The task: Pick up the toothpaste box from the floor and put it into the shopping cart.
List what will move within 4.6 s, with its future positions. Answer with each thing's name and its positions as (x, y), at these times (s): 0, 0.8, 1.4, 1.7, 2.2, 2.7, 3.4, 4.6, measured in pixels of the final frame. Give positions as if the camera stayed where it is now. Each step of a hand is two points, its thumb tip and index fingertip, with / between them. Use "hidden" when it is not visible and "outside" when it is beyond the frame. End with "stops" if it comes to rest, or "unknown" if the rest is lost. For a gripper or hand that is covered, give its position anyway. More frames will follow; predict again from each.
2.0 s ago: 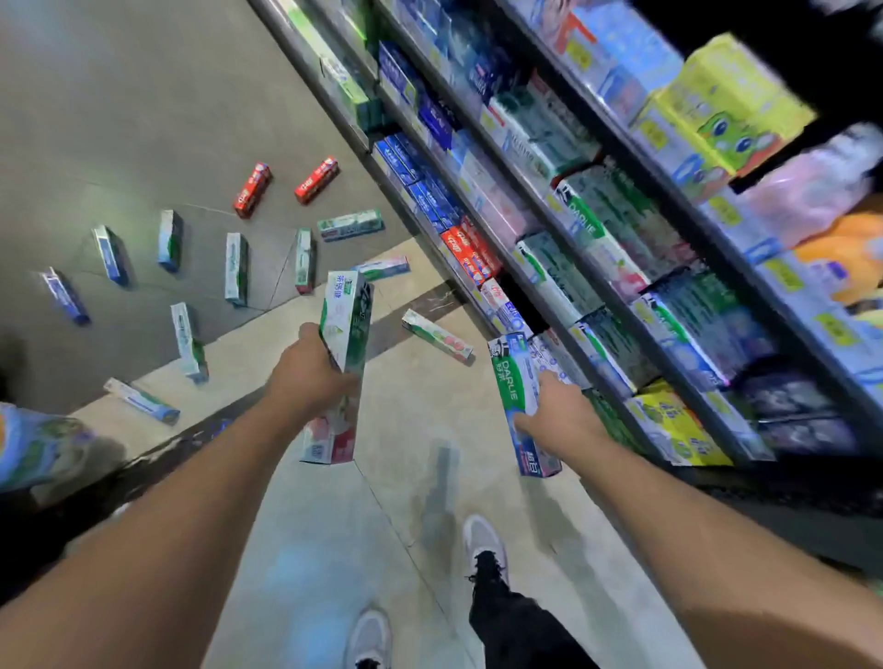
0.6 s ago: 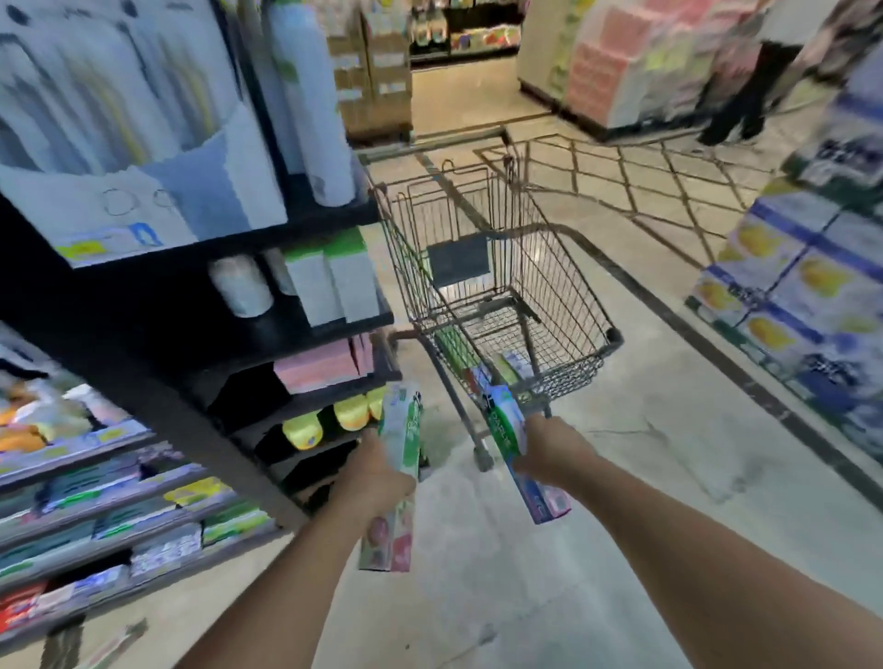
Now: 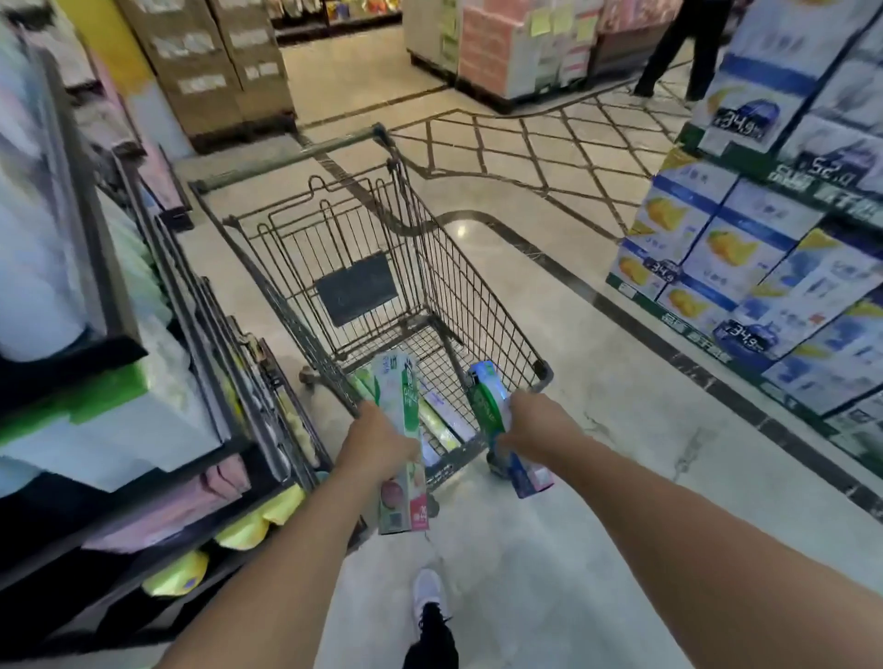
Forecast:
white and green toothpaste box with peach print: (400, 441) (429, 349) (454, 392) (462, 401) (464, 401) (462, 394) (467, 347) hidden
blue, green and pink Darlie toothpaste box: (505, 429) (474, 339) (480, 379) (485, 395) (476, 396) (474, 391) (477, 339) hidden
left hand: (415, 450)/(378, 415) (440, 345)/(413, 338) (471, 382)/(438, 382) (478, 392)/(449, 389) (471, 400)/(452, 398) (469, 388)/(454, 385) (388, 318)/(343, 304) unknown
right hand: (503, 441)/(515, 419) (469, 338)/(472, 330) (477, 373)/(480, 366) (482, 388)/(485, 381) (481, 395)/(475, 382) (478, 389)/(470, 377) (433, 299)/(411, 272) outside

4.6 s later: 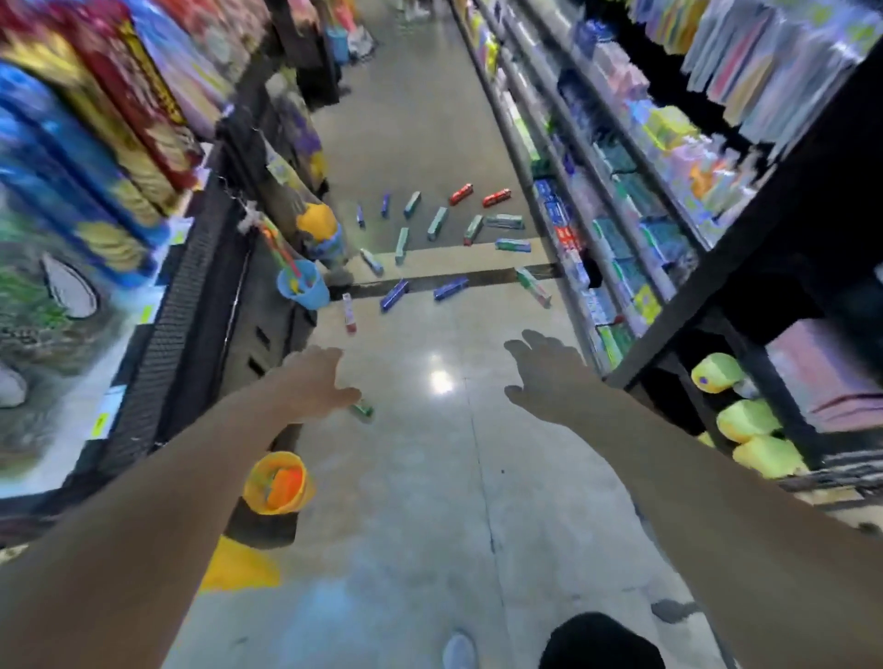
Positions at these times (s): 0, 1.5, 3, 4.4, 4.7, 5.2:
green toothpaste box: (359, 407) (359, 407) (349, 387) (330, 215) (325, 164) (408, 139)
white and lavender toothpaste box with red end: (348, 312) (348, 312) (347, 310) (398, 174) (407, 136) (487, 135)
left hand: (367, 395)/(336, 375) (331, 239)/(319, 242) (347, 377)/(330, 368) (324, 197)/(310, 173) (324, 145)/(317, 116) (413, 118)/(426, 85)
right hand: (509, 385)/(510, 343) (387, 201)/(377, 193) (354, 315)/(337, 311) (390, 173)/(374, 157) (391, 130)/(388, 120) (477, 122)/(484, 104)

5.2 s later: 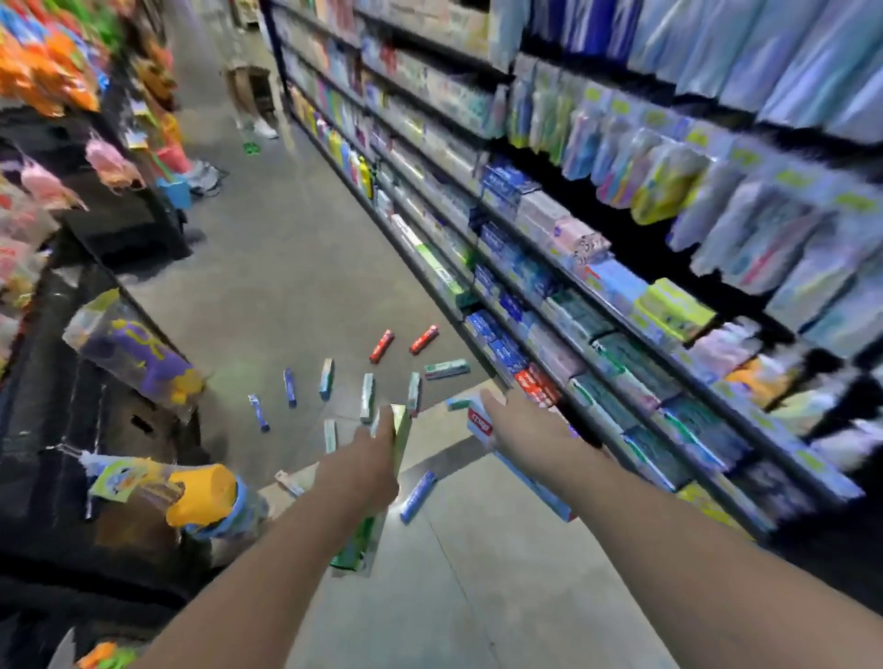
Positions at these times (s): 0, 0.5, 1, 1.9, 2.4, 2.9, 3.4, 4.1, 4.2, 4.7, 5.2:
green toothpaste box: (375, 490) (779, 647) outside outside outside outside outside outside outside outside hidden
white and lavender toothpaste box with red end: (519, 459) outside outside outside outside outside outside outside outside outside hidden
left hand: (383, 471)/(387, 398) (803, 649)/(840, 553) outside outside outside outside outside outside outside unknown
right hand: (492, 436)/(488, 393) outside outside unknown

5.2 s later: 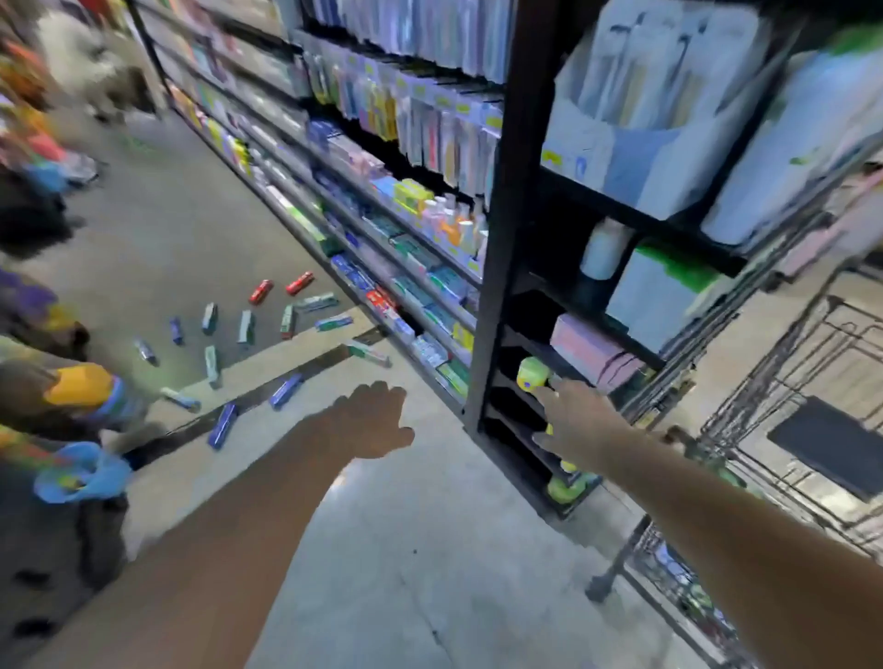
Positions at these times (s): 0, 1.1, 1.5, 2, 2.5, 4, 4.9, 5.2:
dark blue toothpaste box: (223, 425) (223, 425) (223, 425) (223, 425) (223, 425) (212, 402) (140, 224) (143, 196)
dark blue toothpaste box: (286, 390) (286, 390) (286, 390) (286, 390) (286, 390) (263, 375) (216, 220) (223, 201)
left hand: (411, 430)/(401, 392) (149, 328)/(125, 316) (112, 302)/(96, 297) (150, 319)/(137, 318) (198, 391)/(186, 385) (218, 401)/(207, 400) (150, 225)/(137, 221) (154, 198)/(145, 192)
right hand: (532, 431)/(535, 387) (239, 302)/(233, 289) (195, 282)/(194, 271) (222, 298)/(219, 294) (251, 373)/(248, 363) (271, 374)/(268, 371) (221, 220)/(225, 218) (221, 203)/(233, 195)

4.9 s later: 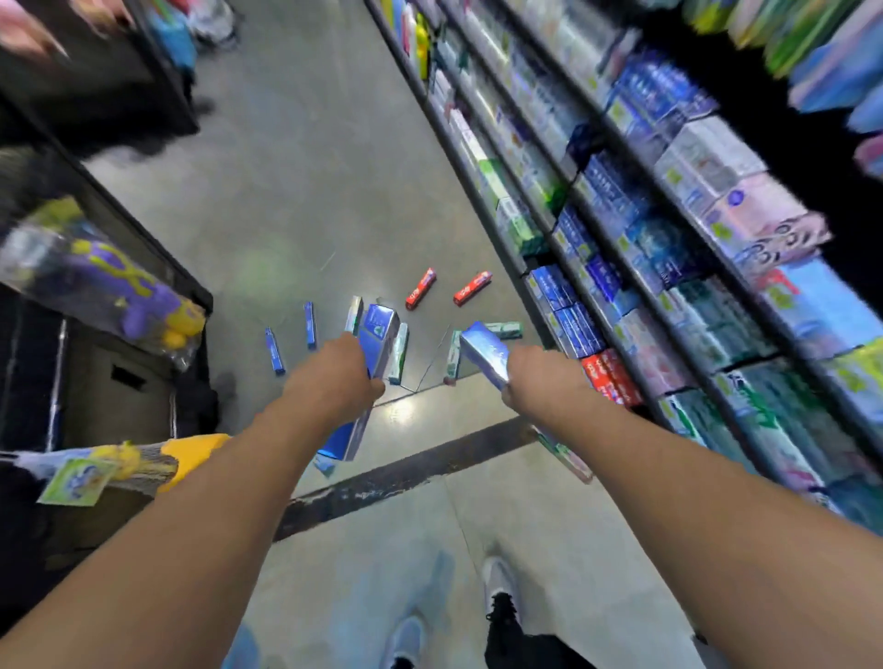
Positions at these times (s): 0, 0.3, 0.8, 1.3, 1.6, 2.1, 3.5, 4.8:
dark blue toothpaste box: (357, 382) (400, 377) (827, 587) outside hidden hidden hidden outside
dark blue toothpaste box: (502, 372) (576, 408) outside hidden hidden hidden hidden outside
left hand: (376, 378)/(350, 363) (418, 374)/(400, 353) (817, 580)/(810, 531) outside unknown
right hand: (515, 379)/(517, 363) (573, 414)/(600, 388) outside unknown

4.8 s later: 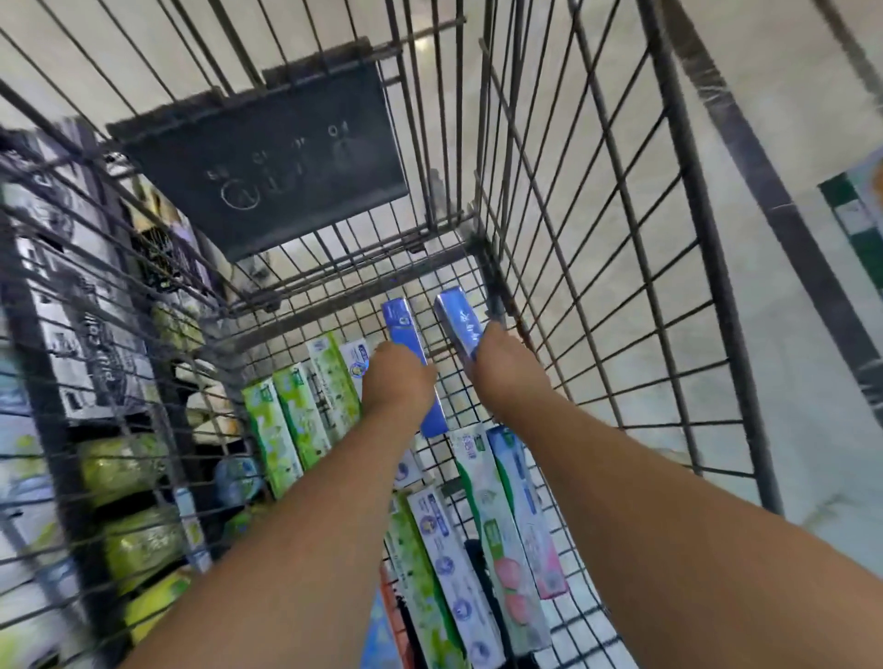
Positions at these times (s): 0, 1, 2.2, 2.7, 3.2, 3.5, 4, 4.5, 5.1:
dark blue toothpaste box: (414, 367) (404, 410) hidden hidden hidden hidden hidden hidden hidden
dark blue toothpaste box: (476, 348) (448, 395) hidden hidden hidden hidden hidden hidden hidden
left hand: (433, 362)/(396, 360) (326, 491)/(262, 415) unknown
right hand: (476, 360)/(491, 339) (468, 474)/(479, 398) unknown

